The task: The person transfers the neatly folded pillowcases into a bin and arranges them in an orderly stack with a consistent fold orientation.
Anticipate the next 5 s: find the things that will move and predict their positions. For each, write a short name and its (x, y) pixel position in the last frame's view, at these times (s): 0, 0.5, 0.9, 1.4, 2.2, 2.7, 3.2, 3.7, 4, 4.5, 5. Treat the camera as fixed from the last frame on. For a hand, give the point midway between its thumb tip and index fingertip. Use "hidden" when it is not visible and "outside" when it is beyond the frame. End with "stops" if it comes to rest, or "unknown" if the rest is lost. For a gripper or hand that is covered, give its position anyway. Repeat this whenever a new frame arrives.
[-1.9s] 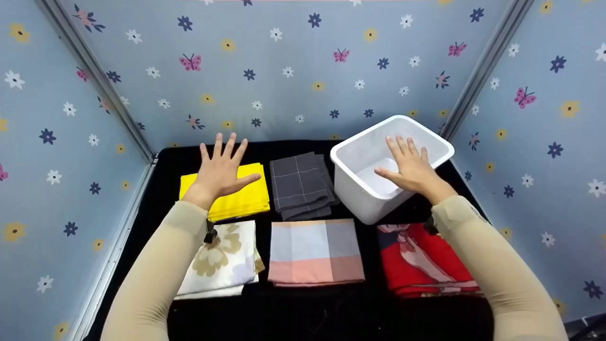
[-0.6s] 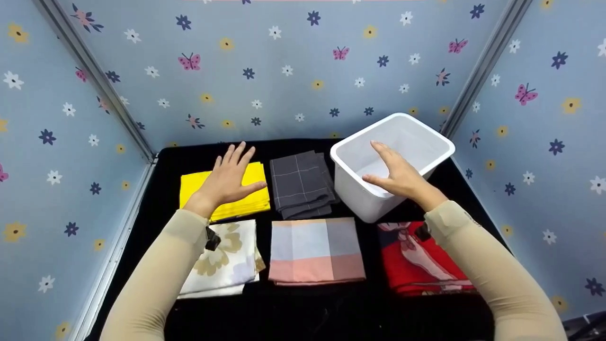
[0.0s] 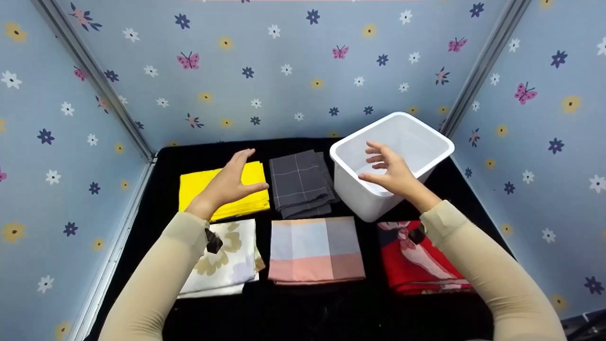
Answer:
left hand: (255, 162) (259, 171) (262, 178) (265, 186) (271, 202) (275, 208) (276, 212) (277, 214) (279, 217) (280, 220) (281, 223)
right hand: (355, 155) (347, 163) (341, 172) (333, 183) (325, 204) (325, 213) (326, 218) (329, 218) stops

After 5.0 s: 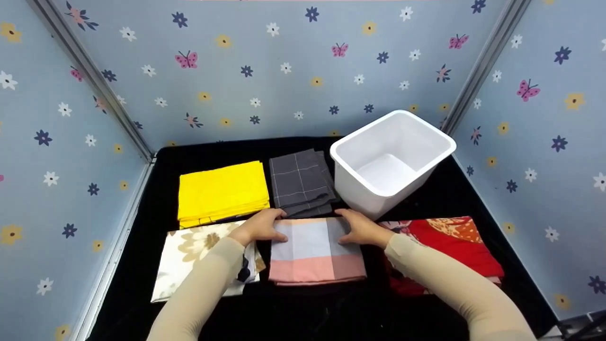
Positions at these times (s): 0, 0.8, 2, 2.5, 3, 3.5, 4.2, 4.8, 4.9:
pink, blue and gray plaid pillowcase: (316, 250) (317, 250) (314, 248) (311, 244) (308, 235) (307, 224) (314, 212) (321, 206) (322, 206)
left hand: (281, 223) (280, 226) (273, 224) (269, 219) (266, 212) (264, 201) (266, 195) (273, 197) (274, 197)
right hand: (331, 221) (334, 226) (345, 223) (343, 219) (342, 213) (340, 203) (343, 185) (342, 176) (340, 177)

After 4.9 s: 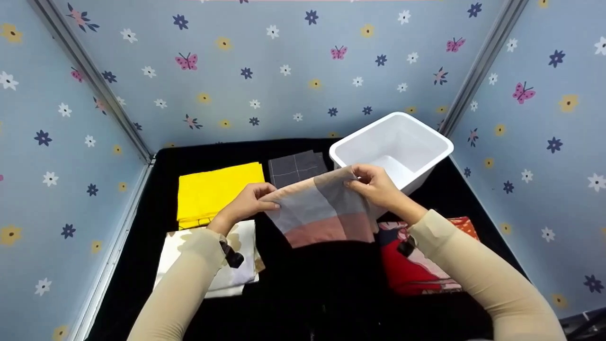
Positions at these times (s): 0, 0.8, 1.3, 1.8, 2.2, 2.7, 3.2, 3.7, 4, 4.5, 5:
pink, blue and gray plaid pillowcase: (321, 207) (321, 210) (321, 208) (318, 201) (313, 196) (316, 190) (324, 188) (335, 182) (340, 172) (347, 156) (359, 150)
left hand: (274, 198) (293, 193) (301, 186) (301, 179) (296, 173) (293, 167) (295, 168) (299, 189) (301, 189) (299, 169) (308, 157)
right hand: (339, 177) (330, 178) (327, 173) (330, 167) (333, 182) (338, 171) (340, 163) (346, 154) (354, 143) (371, 128) (387, 123)

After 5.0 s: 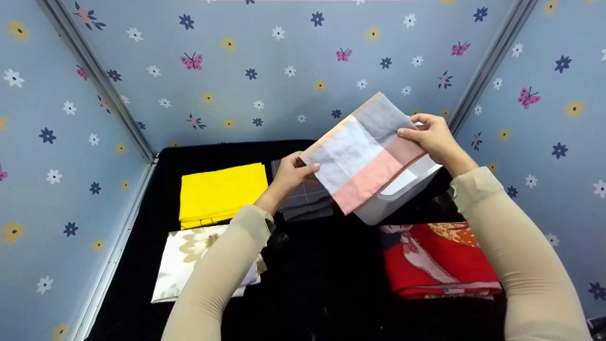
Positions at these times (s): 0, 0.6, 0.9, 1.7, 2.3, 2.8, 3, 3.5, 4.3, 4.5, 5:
pink, blue and gray plaid pillowcase: (364, 152) (374, 152) (381, 149) (396, 138) (396, 147) (394, 155) (394, 158) (387, 174) stops
left hand: (312, 158) (321, 153) (325, 151) (341, 141) (342, 148) (345, 156) (345, 156) (343, 155) (335, 155) (334, 158) (333, 166)
right hand: (392, 126) (407, 127) (411, 124) (427, 114) (425, 128) (422, 140) (420, 143) stops

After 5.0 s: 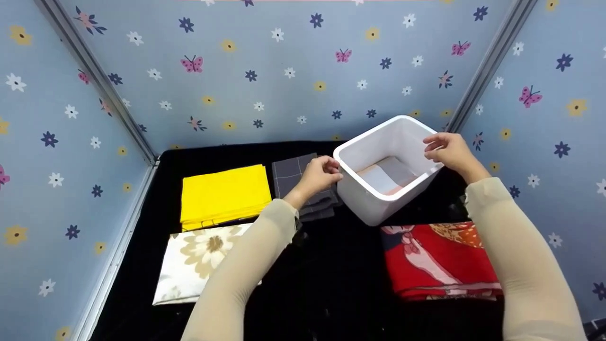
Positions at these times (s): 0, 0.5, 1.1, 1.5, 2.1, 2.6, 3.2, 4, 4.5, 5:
left hand: (334, 167) (336, 179) (339, 197) (342, 206) (353, 224) (363, 232) (373, 238) (380, 237) (386, 240) (400, 242)
right hand: (417, 145) (422, 157) (427, 176) (426, 188) (425, 201) (425, 213) (428, 226) (426, 233) (434, 231) (440, 229)

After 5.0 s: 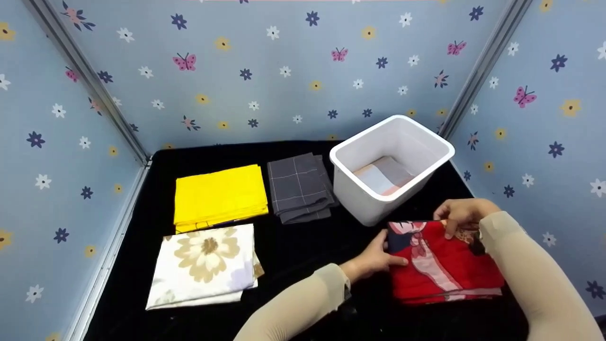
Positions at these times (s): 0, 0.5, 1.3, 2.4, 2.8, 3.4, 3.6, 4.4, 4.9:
red patterned pillowcase: (444, 260) (447, 259) (441, 249) (416, 227) (402, 225) (386, 218) (379, 214) (366, 207) (371, 199)
left hand: (397, 242) (403, 241) (399, 233) (374, 210) (367, 204) (354, 190) (351, 186) (331, 176) (324, 171)
right hand: (437, 229) (439, 229) (436, 221) (420, 204) (407, 204) (395, 201) (395, 201) (407, 190) (411, 171)

